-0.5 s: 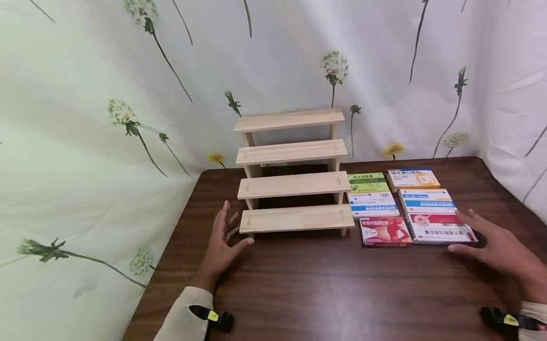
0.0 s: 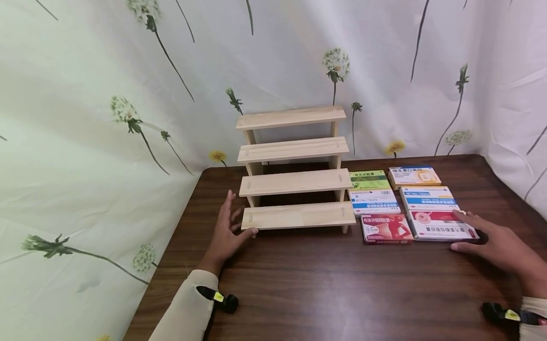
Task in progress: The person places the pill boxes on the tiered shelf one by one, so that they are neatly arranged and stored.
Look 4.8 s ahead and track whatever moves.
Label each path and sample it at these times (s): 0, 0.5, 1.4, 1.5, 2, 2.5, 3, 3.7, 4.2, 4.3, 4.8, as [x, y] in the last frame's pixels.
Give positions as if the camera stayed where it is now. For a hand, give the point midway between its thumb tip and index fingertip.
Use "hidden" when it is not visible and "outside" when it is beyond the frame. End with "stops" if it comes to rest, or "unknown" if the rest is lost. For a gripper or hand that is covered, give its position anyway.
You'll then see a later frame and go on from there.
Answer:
red and white pill box: [443, 225] [443, 225] [443, 225] [443, 225] [447, 227] [451, 227] [453, 219] [436, 191] [424, 171] [422, 168] [407, 140]
right hand: [442, 226] [444, 228] [446, 230] [447, 230] [453, 229] [458, 226] [461, 213] [446, 192] [431, 169] [429, 166] [413, 141]

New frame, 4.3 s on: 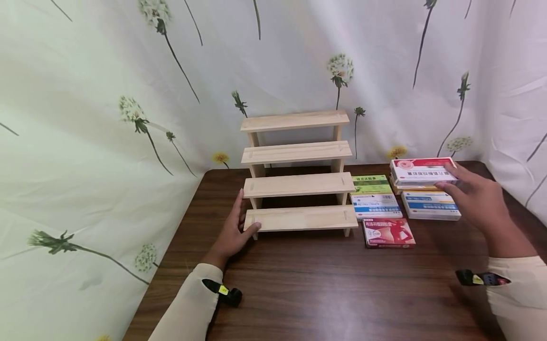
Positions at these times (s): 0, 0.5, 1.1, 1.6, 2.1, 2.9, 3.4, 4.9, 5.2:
red and white pill box: [425, 172] [410, 144] [374, 120] [343, 113] [313, 110] [278, 115] [274, 117] stops
right hand: [431, 170] [415, 146] [377, 122] [344, 115] [314, 111] [276, 115] [272, 117] [283, 119] [292, 120]

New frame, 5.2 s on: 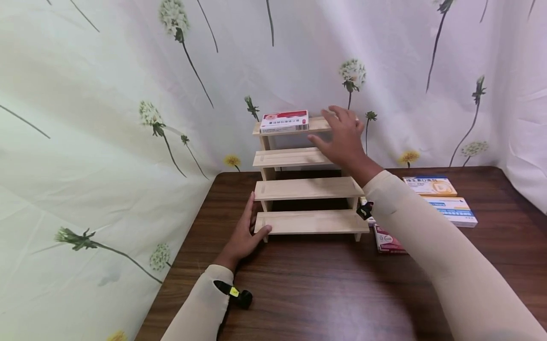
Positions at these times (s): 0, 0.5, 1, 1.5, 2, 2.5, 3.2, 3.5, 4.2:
right hand: [303, 124] [339, 138] [373, 152] [390, 174] [398, 199] [419, 201] [440, 206] [445, 209] [444, 212]

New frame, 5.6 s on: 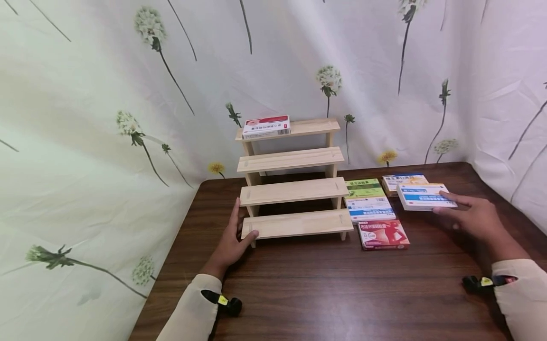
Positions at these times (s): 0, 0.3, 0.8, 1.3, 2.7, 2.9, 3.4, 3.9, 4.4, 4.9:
white pill box with blue stripes and yellow edge: [426, 197] [424, 186] [412, 161] [394, 133] [331, 120] [327, 119] [319, 120] [316, 122] stops
right hand: [428, 199] [425, 189] [413, 164] [393, 137] [331, 120] [327, 120] [319, 121] stops

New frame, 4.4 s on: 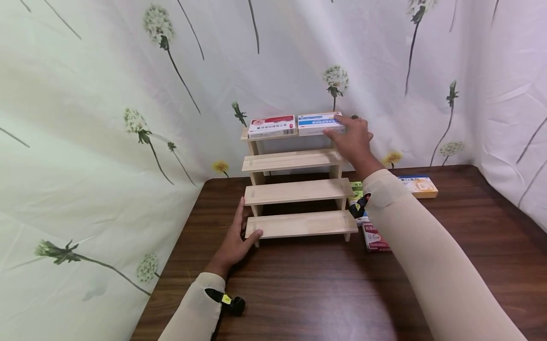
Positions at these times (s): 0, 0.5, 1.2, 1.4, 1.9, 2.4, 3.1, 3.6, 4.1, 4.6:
right hand: [320, 123] [322, 122] [334, 126] [337, 126] [353, 132] [372, 141] [396, 154] [410, 165] [417, 173] [417, 180]

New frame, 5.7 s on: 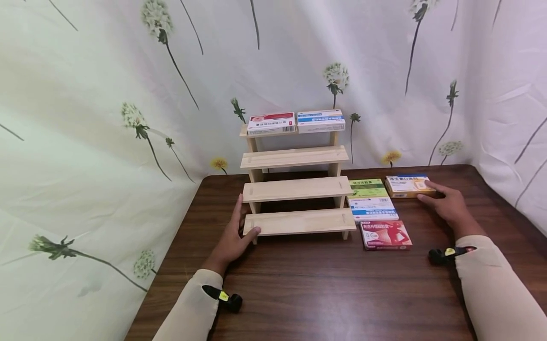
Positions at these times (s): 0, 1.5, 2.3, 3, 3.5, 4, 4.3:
orange and white pill box: [410, 186] [411, 185] [412, 185] [412, 179] [411, 174] [409, 162] [403, 156]
right hand: [414, 185] [416, 186] [417, 185] [417, 180] [416, 176] [415, 165] [410, 160]

